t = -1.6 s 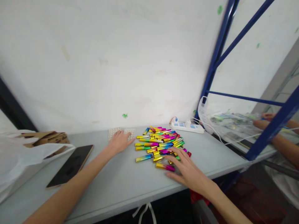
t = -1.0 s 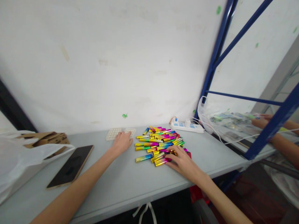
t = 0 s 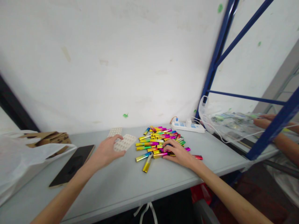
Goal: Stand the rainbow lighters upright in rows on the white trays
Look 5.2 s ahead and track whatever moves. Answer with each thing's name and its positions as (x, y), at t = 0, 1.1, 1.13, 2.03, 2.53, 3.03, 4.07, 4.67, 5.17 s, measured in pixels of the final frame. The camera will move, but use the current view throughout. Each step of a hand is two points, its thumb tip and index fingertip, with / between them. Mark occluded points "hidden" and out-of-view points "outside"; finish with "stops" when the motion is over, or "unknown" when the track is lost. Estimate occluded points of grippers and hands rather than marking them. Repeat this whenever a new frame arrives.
white plastic tray: (125, 143) (142, 156) (142, 156) (138, 146) (142, 147) stops
magenta and gold lighter: hidden hidden hidden (156, 125) (148, 131) (148, 133) (145, 132) (134, 138) (132, 139)
left hand: (122, 151)/(121, 140) (135, 165)/(139, 156) (134, 166)/(138, 156) (133, 153)/(135, 146) (136, 156)/(135, 142) (133, 157)/(132, 144) stops
right hand: (164, 157)/(163, 153) (165, 142)/(166, 140) (165, 141)/(165, 140) (157, 122)/(157, 125) (147, 126)/(146, 132) (145, 131)/(149, 138) (142, 132)/(143, 137) (133, 139)/(136, 140) (143, 135)/(143, 133)

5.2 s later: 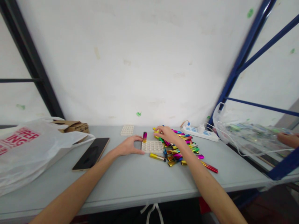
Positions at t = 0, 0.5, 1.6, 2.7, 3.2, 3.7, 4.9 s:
magenta and gold lighter: hidden hidden (158, 126) (157, 136) (157, 136) (155, 136) (146, 137)
right hand: (154, 134)/(154, 133) (164, 138)/(164, 136) (162, 128)/(164, 127) (156, 129)/(158, 139) (156, 129)/(157, 140) (154, 128)/(150, 135) (143, 140)/(147, 137)

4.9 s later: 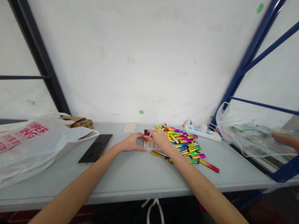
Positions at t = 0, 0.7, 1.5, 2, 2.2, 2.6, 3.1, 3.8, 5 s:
green and gold lighter: hidden hidden (162, 129) (159, 131) (159, 134) (158, 135) (157, 136) (149, 138) (146, 138)
right hand: (145, 137)/(149, 135) (160, 137)/(161, 133) (159, 127)/(162, 131) (158, 125)/(158, 134) (159, 126)/(160, 137) (158, 127)/(159, 138) (157, 129)/(158, 139) (149, 137)/(149, 136) (161, 154)/(160, 152)

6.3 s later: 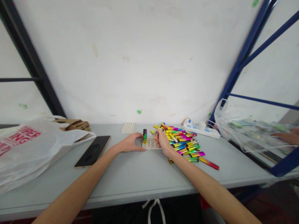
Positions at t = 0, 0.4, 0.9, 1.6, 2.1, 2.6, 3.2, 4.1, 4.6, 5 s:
silver and gold lighter: (156, 136) (156, 136) (151, 140) (144, 141) stops
right hand: (155, 128)/(158, 138) (156, 128)/(157, 138) (147, 135)/(150, 137) (144, 138)/(148, 139) (158, 129)/(159, 129) unknown

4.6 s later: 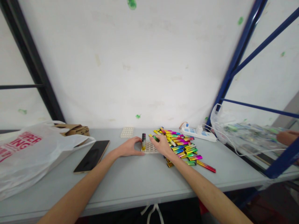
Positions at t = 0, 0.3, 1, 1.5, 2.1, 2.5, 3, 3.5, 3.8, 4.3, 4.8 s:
green and gold lighter: (156, 139) (156, 139) (146, 145) (144, 147) stops
right hand: (150, 137)/(157, 143) (150, 138)/(154, 143) (145, 144)/(150, 148) (146, 141)/(150, 143) (159, 134)/(160, 133) (160, 129)/(160, 126) (156, 128)/(156, 134) (152, 135)/(157, 143) (154, 135)/(158, 142) (153, 135)/(158, 141) (150, 136)/(152, 140)

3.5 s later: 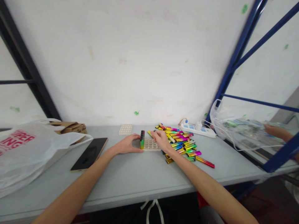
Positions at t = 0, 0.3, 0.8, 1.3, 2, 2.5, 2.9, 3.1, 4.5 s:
silver and gold lighter: (155, 134) (155, 133) (155, 133) (152, 133) (147, 137) stops
green and gold lighter: (150, 134) (150, 134) (150, 134) hidden hidden (151, 134) (158, 128) (157, 128) (155, 133)
right hand: (151, 132)/(156, 139) (152, 131)/(156, 138) (152, 132)/(156, 138) (149, 132)/(151, 137) (145, 140)/(147, 139) (152, 136)/(153, 133) (157, 126)/(157, 123) (158, 123)/(156, 122) (155, 126)/(152, 134)

